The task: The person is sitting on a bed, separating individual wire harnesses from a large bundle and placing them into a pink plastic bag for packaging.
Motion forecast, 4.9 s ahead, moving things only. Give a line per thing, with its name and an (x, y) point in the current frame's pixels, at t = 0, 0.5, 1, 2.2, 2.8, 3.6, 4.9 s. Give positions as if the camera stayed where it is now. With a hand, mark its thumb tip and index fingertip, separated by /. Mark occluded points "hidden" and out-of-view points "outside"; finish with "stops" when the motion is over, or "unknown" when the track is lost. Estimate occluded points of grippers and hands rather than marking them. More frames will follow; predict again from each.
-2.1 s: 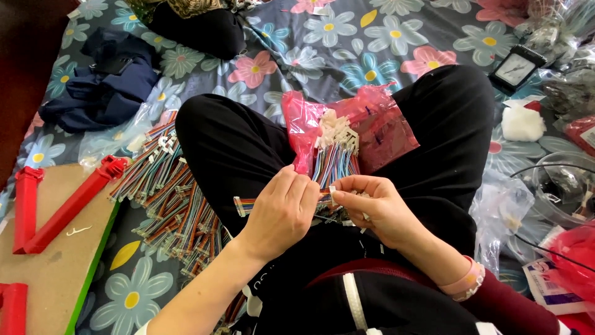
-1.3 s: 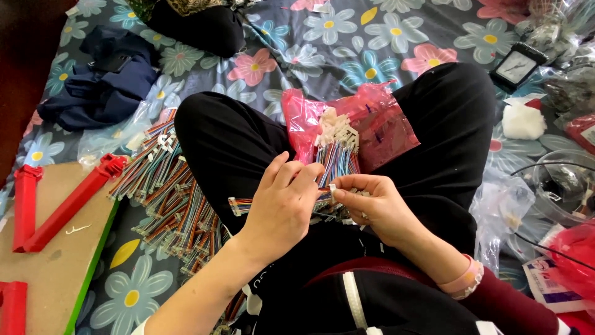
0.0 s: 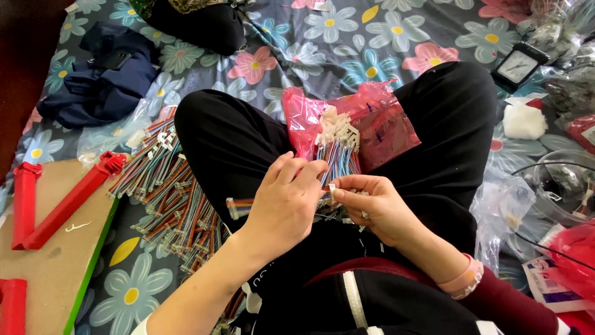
multicolored wire harness: (281, 202) (279, 199) (283, 197) (285, 199) (286, 186) stops
left hand: (323, 189)/(312, 191) (328, 187)/(317, 191) (312, 199)/(314, 198) (319, 195)/(319, 196) (330, 205)/(324, 198) (325, 191)/(316, 193) (326, 188)/(320, 192)
right hand: (334, 193)/(331, 190) (334, 191)/(331, 189) (333, 193)/(329, 189) (333, 187)/(329, 184) (341, 182)/(334, 178) stops

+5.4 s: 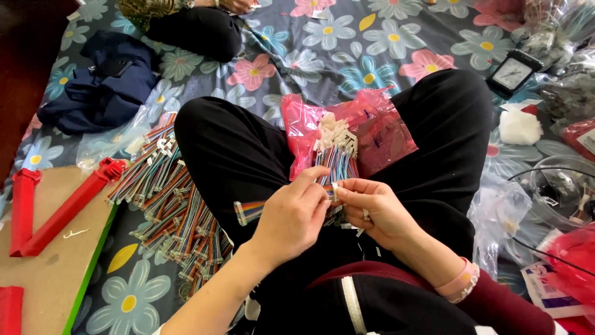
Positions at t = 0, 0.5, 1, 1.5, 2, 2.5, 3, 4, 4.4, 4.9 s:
multicolored wire harness: (285, 202) (155, 167) hidden hidden hidden hidden hidden hidden hidden hidden
multicolored wire harness: hidden hidden (308, 183) (264, 171) (325, 174) (298, 159) (295, 161) (279, 188) (302, 228) (301, 230)
handful of white plastic connectors: hidden (389, 187) (396, 180) (380, 190) (359, 219) (360, 231) (356, 220) (357, 205) (357, 198) (364, 198)
left hand: (326, 201)/(320, 203) (174, 172)/(152, 155) (305, 199)/(290, 206) (249, 155)/(253, 163) (343, 219)/(337, 189) (330, 209)/(338, 209) (325, 197)/(331, 183) (262, 146)/(275, 142) (331, 198)/(327, 206) (328, 197)/(328, 202)
right hand: (338, 193)/(334, 190) (393, 149)/(372, 156) (409, 158)/(383, 152) (364, 168)/(351, 164) (335, 189)/(339, 214) (325, 209)/(339, 236) (322, 214)/(333, 230) (310, 233)/(306, 234) (326, 178)/(319, 176) (335, 174)/(327, 178)

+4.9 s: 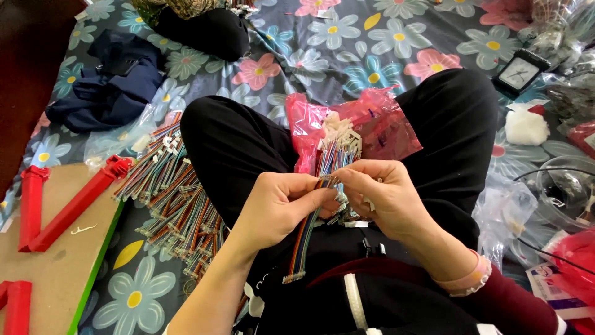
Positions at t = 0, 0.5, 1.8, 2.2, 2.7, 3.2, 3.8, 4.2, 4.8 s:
multicolored wire harness: (308, 228) (310, 232) (330, 203) (335, 208) (346, 205) (337, 213) (327, 212) (326, 214) (330, 221)
handful of white plastic connectors: (370, 197) (368, 200) hidden (351, 188) (359, 197) (356, 211) hidden hidden hidden
left hand: (334, 195)/(335, 201) (339, 194)/(340, 204) (340, 188)/(347, 202) (352, 215)/(352, 217) (356, 203)/(360, 208) (337, 213)/(336, 224) (328, 216)/(331, 224) (327, 218)/(335, 220) (332, 230)/(334, 233)
right hand: (342, 172)/(334, 177) (338, 175)/(328, 177) (336, 174)/(332, 183) (352, 174)/(331, 165) (337, 176)/(328, 168) (332, 193)/(326, 182) (325, 189)/(328, 206) (328, 212)/(318, 213) (328, 217)/(326, 216)

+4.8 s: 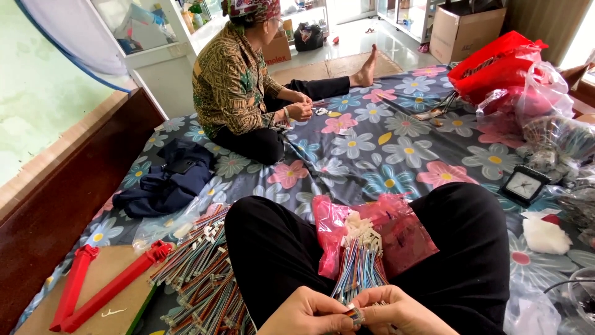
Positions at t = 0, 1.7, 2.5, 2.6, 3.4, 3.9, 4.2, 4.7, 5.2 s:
multicolored wire harness: (354, 317) (362, 301) hidden hidden (311, 330) stops
handful of white plastic connectors: hidden hidden (386, 304) (386, 305) (393, 326) (392, 330) (389, 314) (382, 307) (381, 306)
small white plastic connector: hidden hidden (365, 276) (363, 276) (356, 303) (353, 303) (353, 302) (354, 306) (353, 307)
left hand: (356, 325)/(357, 329) (360, 296)/(364, 305) unknown
right hand: (352, 313)/(350, 312) (357, 284)/(352, 295) (365, 275)/(356, 264) (366, 275)/(356, 266) (361, 308)/(356, 301) (360, 308)/(351, 301) (360, 309)/(351, 300) (357, 311)/(351, 302) (356, 312)/(352, 305)

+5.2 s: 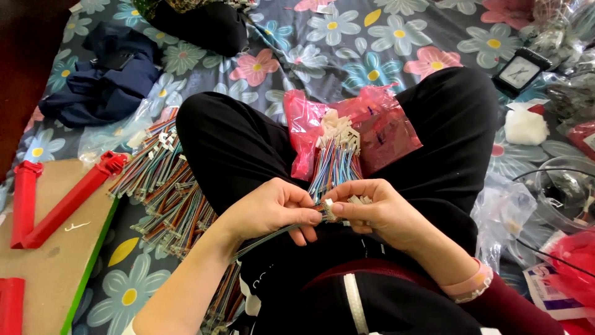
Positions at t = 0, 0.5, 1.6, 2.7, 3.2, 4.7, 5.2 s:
multicolored wire harness: (279, 230) (281, 229) (283, 228) (288, 216) stops
left hand: (321, 221)/(321, 225) (323, 216)/(324, 223) (318, 211)/(326, 214) (317, 213)/(318, 219) (320, 212)/(319, 216) (324, 205)/(325, 213) (316, 205)/(316, 212)
right hand: (332, 209)/(328, 202) (329, 205)/(327, 201) (330, 205)/(328, 202) (332, 203)/(330, 199) (332, 204)/(329, 201) (333, 196)/(331, 193) (332, 201)/(329, 198)

